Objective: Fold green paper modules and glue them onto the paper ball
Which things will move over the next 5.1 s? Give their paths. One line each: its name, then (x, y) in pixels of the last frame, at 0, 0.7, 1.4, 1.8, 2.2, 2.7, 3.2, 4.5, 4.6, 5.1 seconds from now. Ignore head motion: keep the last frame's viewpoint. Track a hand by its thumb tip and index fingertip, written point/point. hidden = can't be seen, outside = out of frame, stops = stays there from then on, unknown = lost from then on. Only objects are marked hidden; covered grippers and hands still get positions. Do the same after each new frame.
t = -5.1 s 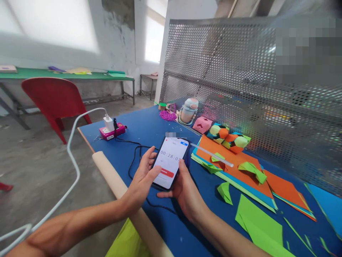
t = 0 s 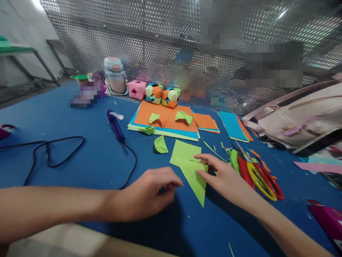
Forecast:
creased green paper square: (196, 176) (183, 170) (184, 185) (181, 173) (183, 180) (181, 181) (182, 184) (184, 191) (188, 188) (186, 173)
left hand: (172, 190)/(181, 190) (168, 171)/(172, 155) (176, 176)/(175, 155) (175, 165)/(176, 158) (180, 167)/(184, 164) (177, 166)/(183, 161) (179, 168)/(184, 165) (170, 181)/(179, 154) (174, 180)/(180, 152) (178, 165)/(184, 161)
right hand: (197, 168)/(194, 159) (215, 176)/(204, 164) (196, 174)/(197, 161) (194, 173)/(200, 155) (194, 176)/(197, 154) (191, 176)/(190, 168) (190, 177)/(187, 170) (198, 189)/(199, 170) (197, 181)/(199, 176) (193, 174)/(193, 167)

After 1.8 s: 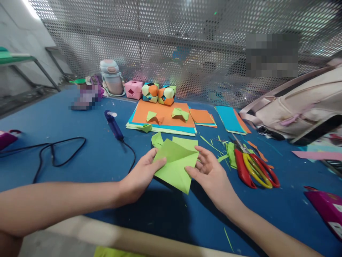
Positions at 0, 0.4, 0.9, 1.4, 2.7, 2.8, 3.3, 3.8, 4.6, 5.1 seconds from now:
creased green paper square: (176, 165) (178, 172) (176, 172) (177, 176) (179, 181) (182, 179) (180, 165) (178, 172) stops
left hand: (170, 158)/(171, 152) (174, 159)/(179, 157) (172, 159)/(178, 155) (174, 161)/(179, 158) (167, 174)/(174, 148) (169, 172)/(175, 147) (173, 158)/(179, 154) (173, 158)/(180, 156) (172, 156)/(178, 152) (174, 159)/(179, 155)
right hand: (188, 165)/(195, 148) (188, 167)/(192, 147) (185, 167)/(185, 161) (184, 168)/(182, 162) (190, 178)/(191, 161) (191, 171)/(193, 167) (187, 166)/(188, 160) (186, 165)/(183, 158) (186, 164)/(181, 161) (187, 163)/(181, 162)

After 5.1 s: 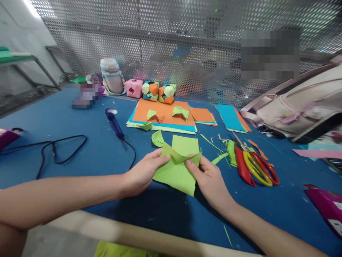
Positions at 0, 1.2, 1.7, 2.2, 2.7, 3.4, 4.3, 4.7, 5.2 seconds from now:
creased green paper square: (177, 169) (180, 182) (179, 182) (178, 179) (178, 180) (177, 184) (177, 189) (178, 191) (178, 193)
left hand: (174, 157)/(179, 152) (180, 168)/(178, 177) (178, 169)/(178, 176) (179, 167)/(180, 173) (179, 168)/(183, 176) (179, 169)/(178, 174) (175, 177)/(175, 176) (175, 176)/(176, 177) (172, 177)/(177, 180)
right hand: (187, 160)/(181, 159) (186, 169)/(184, 171) (185, 176)/(183, 171) (185, 173)/(184, 165) (183, 171)/(183, 166) (182, 172)/(182, 170) (183, 175)/(184, 179) (184, 175)/(179, 176) (185, 175)/(182, 179)

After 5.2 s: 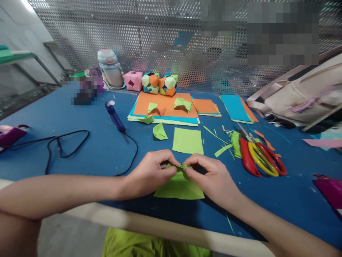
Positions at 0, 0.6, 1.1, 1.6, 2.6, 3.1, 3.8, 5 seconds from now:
creased green paper square: (180, 183) (182, 180) (182, 180) (177, 184) (180, 180) (182, 180) (180, 182) (179, 171)
left hand: (174, 169)/(178, 171) (176, 167)/(179, 169) (173, 164)/(180, 167) (182, 173)/(179, 169) (176, 168)/(179, 173) (176, 167)/(187, 171) (174, 170)/(174, 176) (175, 167)/(175, 164)
right hand: (187, 167)/(184, 170) (188, 167)/(182, 169) (194, 168)/(182, 171) (190, 177)/(176, 174) (186, 168)/(182, 173) (188, 169)/(183, 173) (186, 170)/(182, 174) (187, 166)/(180, 162)

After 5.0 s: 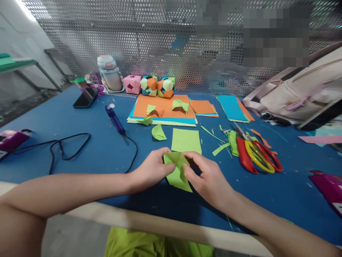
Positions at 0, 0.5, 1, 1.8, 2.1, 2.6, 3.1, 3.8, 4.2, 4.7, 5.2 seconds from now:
creased green paper square: (178, 170) (181, 175) (180, 177) (181, 175) (180, 177) (180, 182) (179, 182) (178, 170) (176, 179) (172, 179) (175, 171)
left hand: (174, 166)/(174, 164) (176, 167)/(174, 166) (176, 168)/(180, 170) (179, 160)/(175, 172) (177, 162)/(169, 173) (175, 167)/(173, 178) (177, 167)/(172, 178) (176, 161)/(173, 169) (171, 167)/(168, 175) (167, 171)/(175, 174) (167, 165)/(164, 170)
right hand: (185, 164)/(178, 161) (184, 161)/(184, 168) (189, 168)/(174, 162) (190, 167)/(175, 160) (188, 168)/(176, 162) (182, 168)/(179, 161) (186, 163)/(182, 168) (191, 152)/(189, 153) (182, 168)/(183, 168) (181, 175)/(186, 172) (178, 156)/(179, 157)

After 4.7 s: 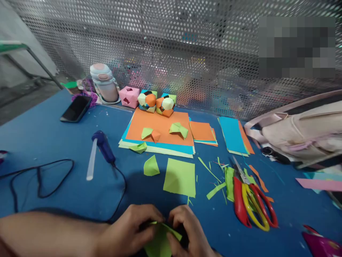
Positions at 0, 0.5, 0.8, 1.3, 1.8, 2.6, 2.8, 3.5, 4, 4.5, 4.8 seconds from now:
creased green paper square: (160, 241) (164, 230) (157, 210) (155, 206) (153, 216) (156, 213) (153, 213) (158, 217) (161, 215) (159, 201) (162, 197)
left hand: (155, 228)/(163, 231) (156, 217)/(152, 223) (153, 199)/(147, 204) (155, 194)/(153, 198) (152, 202)/(149, 207) (157, 198)/(153, 208) (156, 197)/(155, 206) (155, 199)/(150, 213) (157, 202)/(157, 208) (156, 193)/(152, 195) (156, 198)/(151, 190)
right hand: (171, 232)/(176, 233) (169, 214)/(170, 210) (156, 200)/(162, 197) (164, 202)/(153, 198) (164, 210)/(150, 204) (164, 210)/(154, 201) (159, 218)/(151, 205) (160, 202)/(161, 207) (163, 207)/(161, 211) (161, 208)/(165, 189) (165, 201)/(169, 180)

